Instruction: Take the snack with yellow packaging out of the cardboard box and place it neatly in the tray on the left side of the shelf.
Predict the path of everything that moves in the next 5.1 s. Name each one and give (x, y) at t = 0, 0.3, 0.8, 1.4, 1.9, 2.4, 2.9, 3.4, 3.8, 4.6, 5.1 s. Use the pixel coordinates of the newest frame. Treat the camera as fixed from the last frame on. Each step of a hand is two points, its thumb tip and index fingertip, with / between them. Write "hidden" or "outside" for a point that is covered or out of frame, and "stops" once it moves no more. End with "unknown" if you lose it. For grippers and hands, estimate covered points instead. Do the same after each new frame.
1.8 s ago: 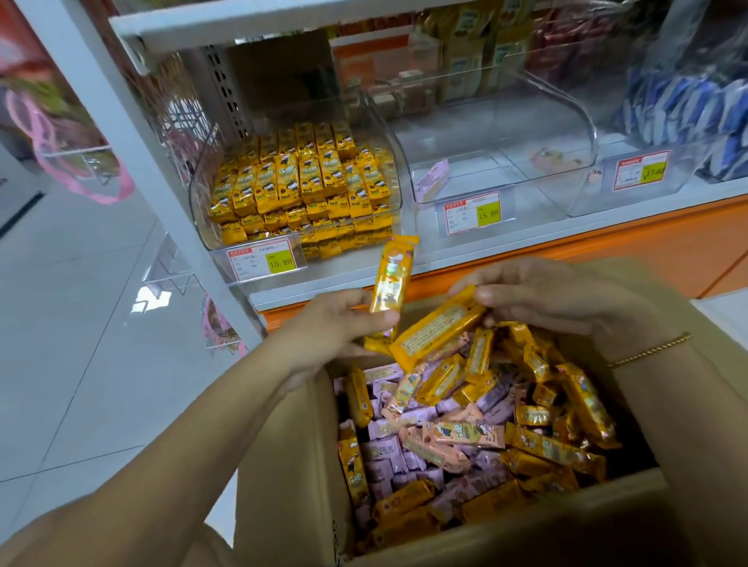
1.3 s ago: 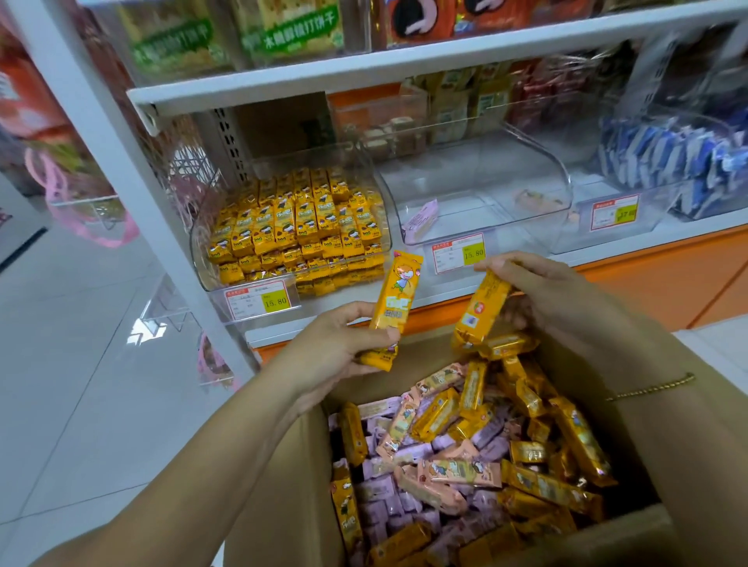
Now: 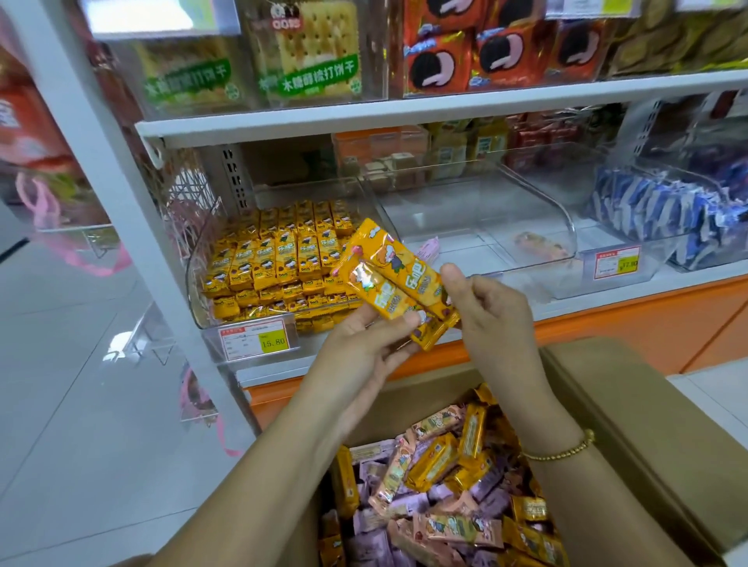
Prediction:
yellow snack pack: (383, 295) (366, 292) (316, 270) (341, 231) (347, 241) (349, 241) (347, 237) (350, 250) stops
yellow snack pack: (406, 269) (385, 266) (339, 256) (361, 219) (366, 234) (364, 233) (362, 230) (369, 243) stops
yellow snack pack: hidden hidden hidden hidden hidden hidden hidden hidden hidden (447, 486) (425, 424)
yellow snack pack: hidden hidden hidden hidden hidden hidden hidden hidden hidden (451, 447) (422, 371)
left hand: (418, 319)/(414, 292) (401, 316)/(401, 289) (348, 276)/(354, 267) (301, 285)/(293, 245) (300, 283)/(293, 244) (320, 276)/(296, 234) (316, 278)/(302, 232) (371, 398)/(367, 398) (322, 519)/(326, 516) (362, 499)/(363, 471) (416, 402)/(415, 404)
right hand: (449, 266)/(453, 315) (421, 271)/(414, 273) (333, 310)/(331, 250) (342, 239)/(347, 212) (335, 259)/(356, 232) (337, 272)/(334, 238) (336, 269)/(331, 237) (483, 432)/(487, 414) (526, 476)/(510, 472) (447, 468)/(462, 461) (431, 367)/(431, 384)

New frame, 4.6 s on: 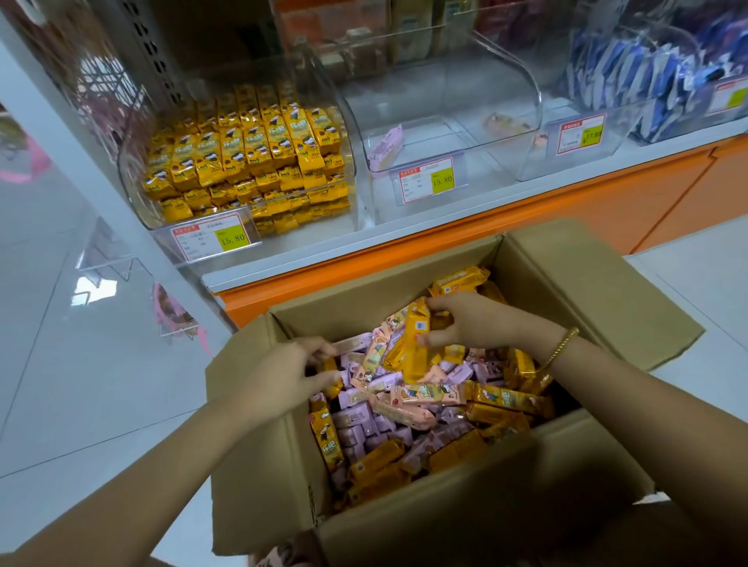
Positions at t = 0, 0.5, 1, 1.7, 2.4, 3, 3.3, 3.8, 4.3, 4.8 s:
yellow snack pack: (415, 354) (388, 297) (339, 177) (248, 125) (232, 115) (224, 95) (251, 104) (239, 123) (239, 126) (231, 131)
yellow snack pack: (417, 323) (385, 252) (430, 147) (373, 98) (343, 139) (295, 79) (313, 58) (301, 84) (303, 91) (305, 93)
left hand: (340, 373)/(339, 352) (377, 273)/(379, 281) (322, 202)/(317, 164) (245, 122)/(233, 135) (239, 93)/(224, 76) (294, 101)/(291, 78) (277, 100)/(259, 65) (244, 130)/(216, 94) (243, 138)/(213, 93) (241, 153)/(200, 106)
right hand: (415, 340)/(428, 333) (391, 244)/(393, 261) (434, 151)/(445, 127) (367, 114)/(377, 88) (351, 152)/(328, 105) (281, 89)/(301, 81) (308, 63)/(319, 48) (299, 57)/(302, 47) (302, 96)/(305, 107) (209, 133)/(245, 113)

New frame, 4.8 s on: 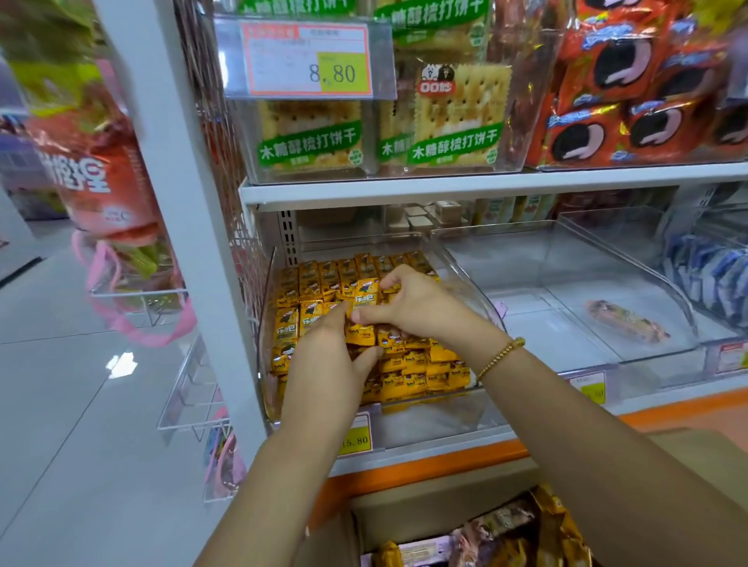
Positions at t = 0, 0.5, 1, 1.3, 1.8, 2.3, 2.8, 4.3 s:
yellow snack pack: (362, 310) (328, 270) (285, 275) stops
pair of yellow snack packs: hidden hidden hidden hidden (565, 550) (558, 551) outside (485, 477)
left hand: (378, 341)/(345, 290) (333, 377)/(313, 329) (335, 371)/(335, 354) (388, 429)/(357, 480) outside outside outside (483, 458)/(472, 446)
right hand: (346, 314)/(376, 292) (335, 270)/(346, 269) (297, 272)/(305, 277) (366, 389)/(394, 393) (562, 539)/(585, 512) (550, 526)/(573, 549) (530, 555)/(497, 522) (501, 490)/(500, 419)

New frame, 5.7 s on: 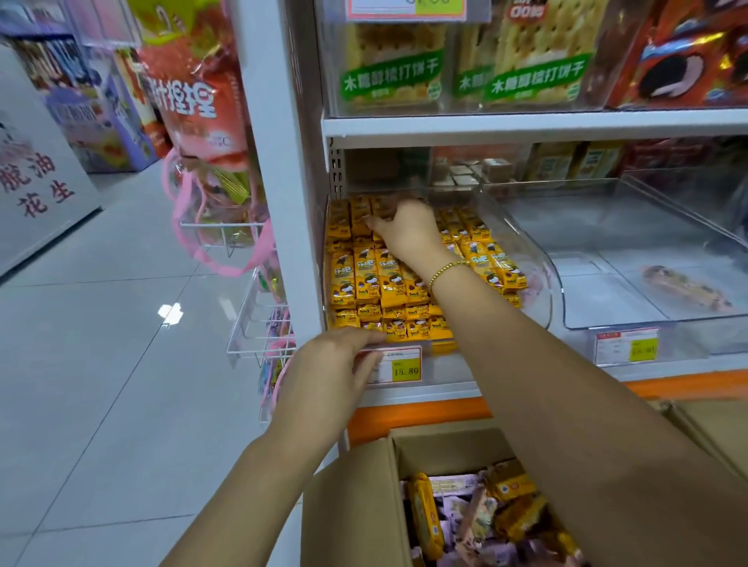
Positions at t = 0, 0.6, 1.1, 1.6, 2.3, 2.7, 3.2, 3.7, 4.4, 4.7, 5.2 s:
yellow snack pack: (521, 517) (521, 517) (521, 517) (522, 520) (493, 463) (513, 466) (511, 419) (499, 396) (476, 376) (520, 398) (472, 332)
yellow snack pack: (512, 485) (512, 485) (512, 485) (517, 498) (522, 444) (543, 444) (556, 418) (597, 396) (621, 401) (604, 439) (508, 338)
left hand: (381, 349)/(387, 328) (442, 457)/(437, 460) (425, 542)/(405, 497) (424, 545)/(400, 497) (505, 463)/(501, 443) (526, 460)/(528, 435) (533, 435)/(522, 411) (500, 414)/(481, 386) (486, 369)/(485, 375) (528, 407)/(528, 403) (502, 346)/(491, 322)
right hand: (369, 212)/(386, 217) (497, 447)/(500, 434) (550, 515)/(518, 461) (534, 528)/(513, 472) (542, 460)/(507, 452) (527, 476)/(511, 441) (544, 453)/(541, 413) (590, 432)/(581, 396) (657, 417)/(629, 377) (622, 415)/(589, 388) (511, 311)/(532, 294)

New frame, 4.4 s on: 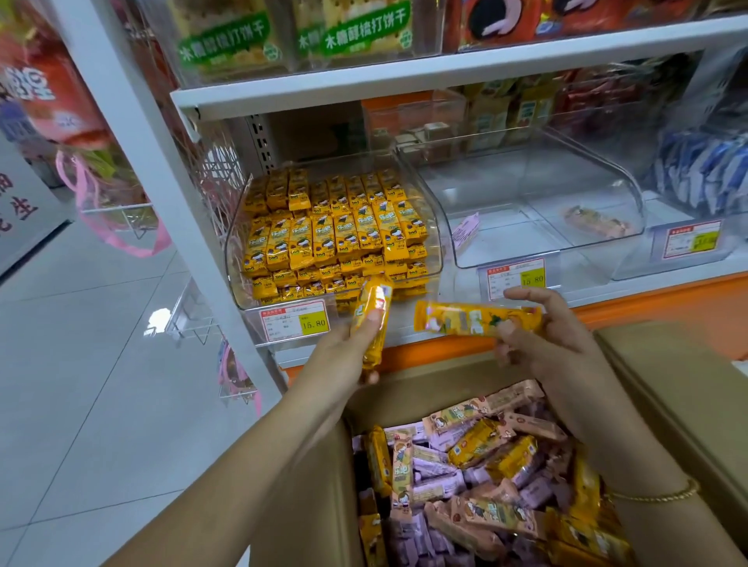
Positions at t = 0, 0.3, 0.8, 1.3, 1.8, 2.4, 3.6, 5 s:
yellow snack pack: (372, 319) (407, 332) (343, 274) (334, 175) (319, 184) stops
yellow snack pack: (477, 319) (464, 354) (375, 275) (351, 169) (336, 173) (336, 180) stops
yellow snack pack: (475, 442) (475, 442) (475, 442) (475, 442) (475, 442) (475, 442) (475, 442) (396, 389)
yellow snack pack: (513, 458) (513, 458) (513, 458) (513, 458) (513, 458) (513, 458) (511, 459) (425, 406)
left hand: (377, 311)/(385, 319) (413, 339)/(418, 337) (372, 285)/(366, 266) (340, 254)/(323, 225) (344, 281)/(331, 263) (372, 340)/(351, 367) (330, 432)/(333, 395) (395, 412)/(396, 406)
right hand: (499, 327)/(494, 300) (474, 331)/(458, 314) (373, 251)/(394, 234) (322, 178)/(351, 171) (312, 171)/(332, 173) (361, 303)/(388, 307) (522, 458)/(513, 445) (438, 416)/(419, 380)

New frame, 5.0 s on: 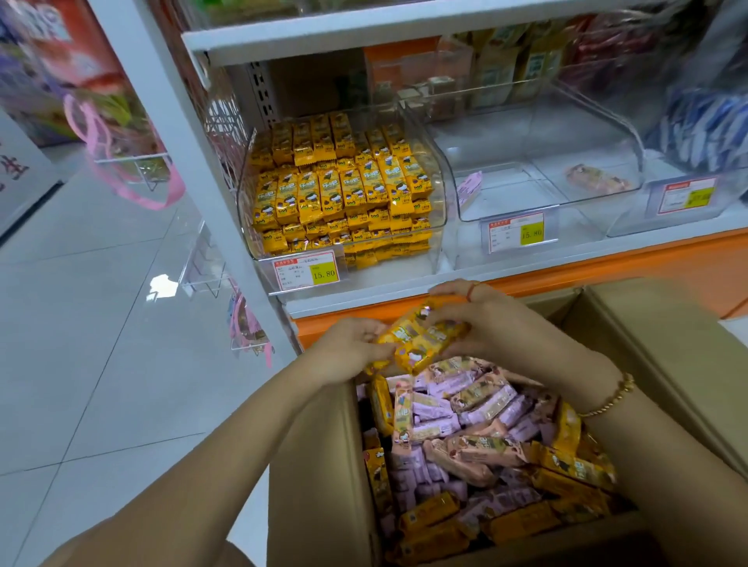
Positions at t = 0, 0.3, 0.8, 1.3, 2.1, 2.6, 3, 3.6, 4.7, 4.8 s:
yellow snack pack: (400, 336) (398, 306) (408, 284) (392, 261) (386, 305) (373, 269) (373, 142) (360, 127) (369, 136) (369, 136)
yellow snack pack: (430, 339) (465, 283) (420, 316) (427, 284) (431, 296) (398, 255) (395, 139) (375, 119) (389, 133) (389, 133)
left hand: (400, 353)/(400, 348) (400, 325)/(414, 315) (397, 287)/(404, 298) (379, 276)/(378, 265) (399, 270)/(401, 286) (385, 240)/(378, 261) (344, 200)/(330, 173) (333, 222)/(322, 189) (392, 437)/(376, 432) (380, 431)/(373, 426)
right hand: (440, 356)/(422, 325) (468, 299)/(465, 273) (444, 329)/(419, 295) (446, 296)/(435, 262) (457, 297)/(423, 278) (375, 314)/(384, 245) (376, 171)/(392, 123) (352, 122)/(361, 123) (557, 467)/(546, 422) (550, 476)/(542, 429)

